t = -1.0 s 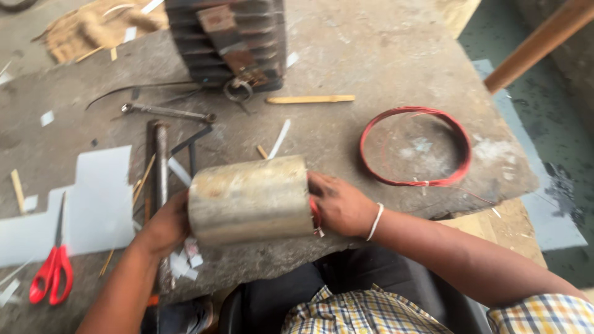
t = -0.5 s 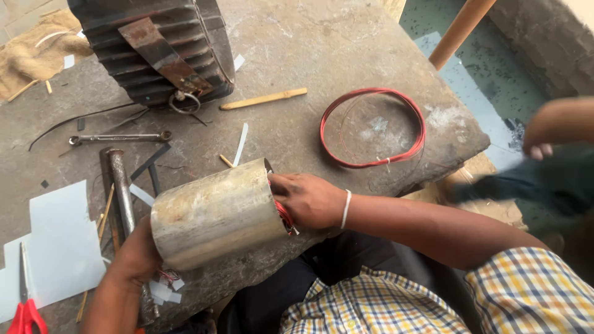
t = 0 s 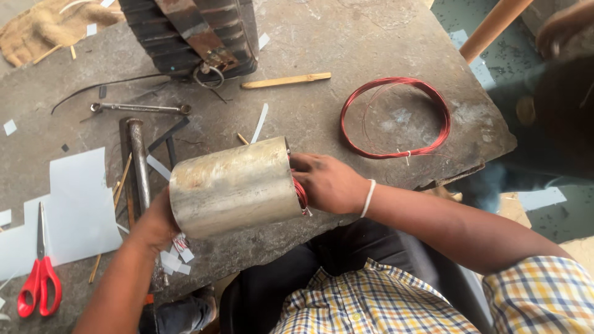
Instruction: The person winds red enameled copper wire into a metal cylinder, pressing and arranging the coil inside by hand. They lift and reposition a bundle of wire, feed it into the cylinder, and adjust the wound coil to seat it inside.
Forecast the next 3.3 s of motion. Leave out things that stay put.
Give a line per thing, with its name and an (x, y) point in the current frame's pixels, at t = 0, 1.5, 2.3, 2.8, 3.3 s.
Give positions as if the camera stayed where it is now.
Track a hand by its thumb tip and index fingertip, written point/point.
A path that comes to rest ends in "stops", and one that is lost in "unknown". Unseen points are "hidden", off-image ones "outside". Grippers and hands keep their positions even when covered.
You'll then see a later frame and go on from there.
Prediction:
metal cylinder with red wire winding: (236, 188) (239, 183) (236, 178) (233, 173) (240, 173)
left hand: (201, 201)/(199, 182) (193, 183)/(201, 172) (187, 177)/(193, 169) (182, 190)/(186, 169) (169, 194)/(180, 179)
right hand: (297, 196)/(278, 181) (304, 196)/(279, 170) (307, 191)/(287, 167) (289, 173)/(293, 158) (302, 169)/(290, 157)

